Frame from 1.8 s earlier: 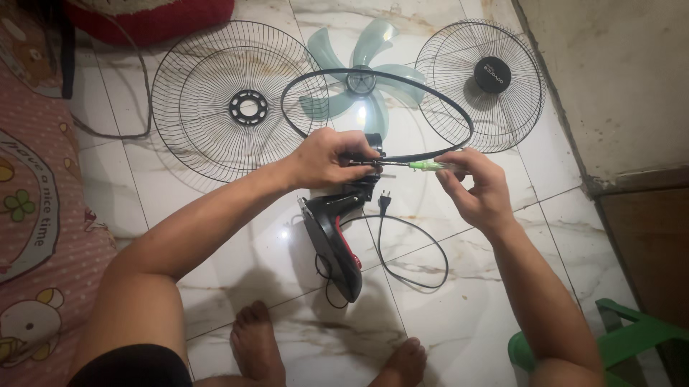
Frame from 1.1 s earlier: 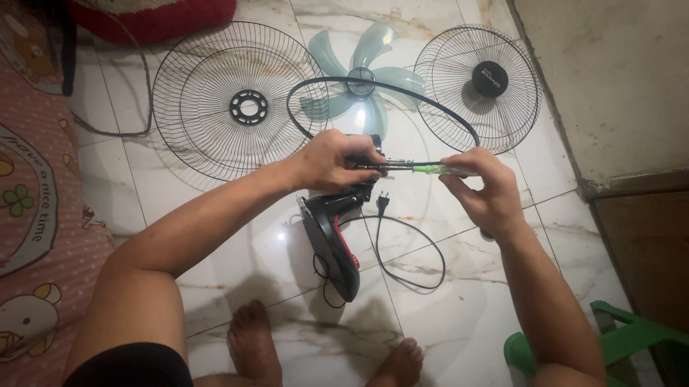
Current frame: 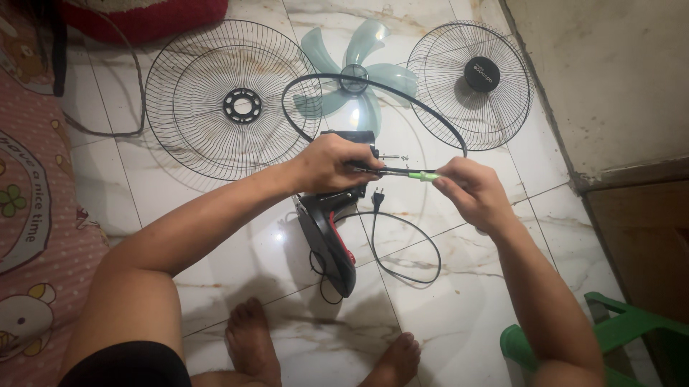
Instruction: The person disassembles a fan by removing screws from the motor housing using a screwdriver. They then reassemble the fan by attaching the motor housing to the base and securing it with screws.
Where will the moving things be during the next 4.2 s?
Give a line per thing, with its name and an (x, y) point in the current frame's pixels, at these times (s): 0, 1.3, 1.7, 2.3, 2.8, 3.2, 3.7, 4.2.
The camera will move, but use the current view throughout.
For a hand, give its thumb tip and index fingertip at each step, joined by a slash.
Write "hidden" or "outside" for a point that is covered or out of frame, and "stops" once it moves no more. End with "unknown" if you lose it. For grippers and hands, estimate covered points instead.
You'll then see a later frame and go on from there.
green and clear screwdriver: (423, 175) (441, 174) (444, 162) (446, 158) (444, 160) (442, 161) stops
thin black fan guard ring: (374, 124) (391, 130) (395, 121) (401, 115) (394, 102) (390, 108) (392, 117) (396, 115)
left hand: (372, 181)/(378, 168) (387, 172)/(393, 159) (391, 160)/(394, 145) (395, 159)/(401, 145) (394, 158)/(402, 143) (392, 160)/(400, 146) (387, 160)/(395, 145) (386, 161)/(397, 147)
right hand: (433, 182)/(435, 178) (454, 184)/(460, 177) (454, 177)/(463, 164) (460, 173)/(463, 163) (470, 147)/(454, 178) (460, 158)/(452, 168) (457, 160)/(454, 162) (459, 155)/(449, 176)

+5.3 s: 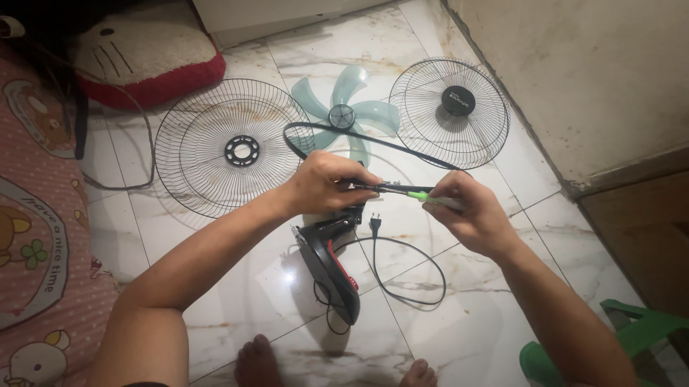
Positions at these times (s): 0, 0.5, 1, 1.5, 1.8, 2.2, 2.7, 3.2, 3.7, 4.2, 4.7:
right hand: (427, 209)/(434, 200) (436, 206)/(435, 194) (434, 198)/(435, 208) (433, 201)/(432, 201) (433, 206)/(440, 202) (423, 215)/(435, 196) (428, 201)/(429, 201) (430, 200)/(427, 197) (433, 193)/(431, 212) (427, 208)/(429, 187) (428, 213)/(432, 185)

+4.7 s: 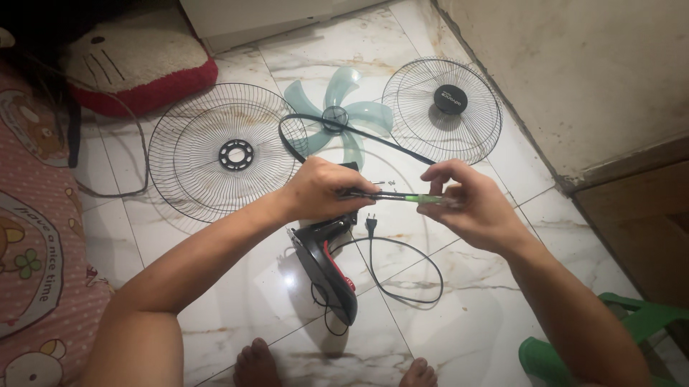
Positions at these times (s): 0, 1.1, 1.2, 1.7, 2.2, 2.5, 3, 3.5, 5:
green and clear screwdriver: (421, 199) (420, 200) (418, 201) (504, 177) (545, 218) (575, 274) (573, 291) (570, 307) hidden
thin black fan guard ring: (364, 157) (375, 160) (378, 160) (399, 158) (474, 183) (513, 216) (528, 249) (527, 238) (513, 231)
black and red fan body with motor: (327, 235) (327, 235) (327, 235) (327, 235) (327, 235) (327, 235) (327, 235) (327, 235) (340, 241)
left hand: (369, 204)/(374, 192) (377, 203)/(382, 192) (376, 203)/(381, 191) (390, 210)/(396, 202) (448, 264)/(459, 264) (443, 263)/(459, 269) (446, 270)/(457, 274) (441, 262)/(452, 264) (352, 252)/(324, 240)
right hand: (422, 211)/(425, 183) (425, 197)/(442, 205) (428, 197)/(440, 208) (492, 169)/(482, 183) (536, 224)/(537, 232) (571, 283)/(575, 289) (562, 324)/(564, 328) (556, 308)/(558, 317) (363, 226)/(356, 240)

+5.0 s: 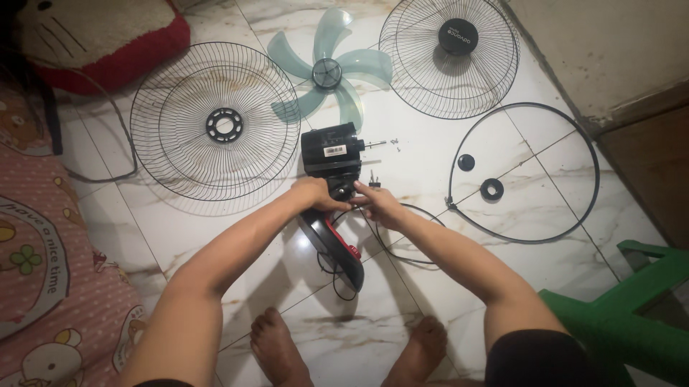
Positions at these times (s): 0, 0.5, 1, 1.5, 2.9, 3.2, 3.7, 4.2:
green and clear screwdriver: hidden hidden (367, 182) (363, 189) (381, 171) (378, 170) stops
left hand: (348, 212)/(319, 201) (339, 212)/(324, 193) (335, 211)/(325, 189) (340, 190)/(344, 188) (337, 182)/(303, 143) (337, 182)/(306, 144) stops
right hand: (358, 183)/(352, 197) (349, 178)/(352, 191) (346, 181)/(349, 183) (342, 188)/(356, 189) (364, 166)/(386, 138) (354, 163)/(367, 127) stops

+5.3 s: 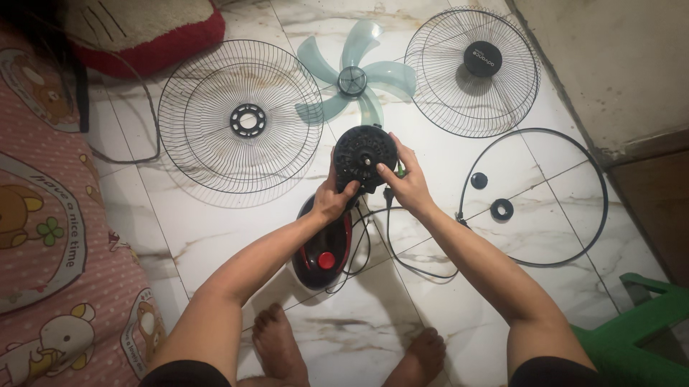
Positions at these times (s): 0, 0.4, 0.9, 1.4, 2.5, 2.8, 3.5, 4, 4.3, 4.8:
green and clear screwdriver: (401, 171) (400, 171) (404, 173) (434, 167) (436, 160) (417, 171) (386, 171) (396, 174) (409, 177) (401, 175)
small metal screw: (415, 161) (415, 161) (415, 161) (415, 161) (418, 160) (394, 168) (364, 166) hidden hidden hidden
left hand: (357, 185)/(331, 148) (355, 183)/(332, 149) (356, 183)/(332, 149) (354, 182)/(340, 158) (356, 178)/(331, 146) stops
right hand: (379, 168)/(391, 135) (379, 167)/(392, 134) (387, 168)/(397, 140) (428, 172)/(430, 168) (419, 161)/(418, 159) (395, 171)/(393, 171) (364, 166)/(366, 167) (386, 183)/(393, 174) (409, 190)/(406, 174) (396, 183)/(399, 170)

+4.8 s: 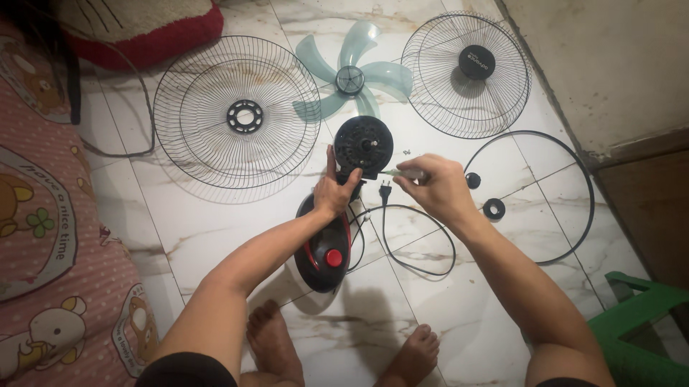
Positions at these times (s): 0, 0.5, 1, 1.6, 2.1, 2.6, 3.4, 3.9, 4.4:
green and clear screwdriver: (403, 173) (404, 169) (404, 166) (395, 162) (394, 163) (385, 170) (374, 158) (371, 162) hidden
right hand: (397, 181)/(400, 168) (400, 169)/(407, 163) (397, 173)/(393, 161) (384, 165)/(381, 159) (382, 166)/(380, 159) (376, 174)/(372, 167) (379, 164)/(380, 152) (371, 166)/(385, 161) (376, 163)/(403, 168)

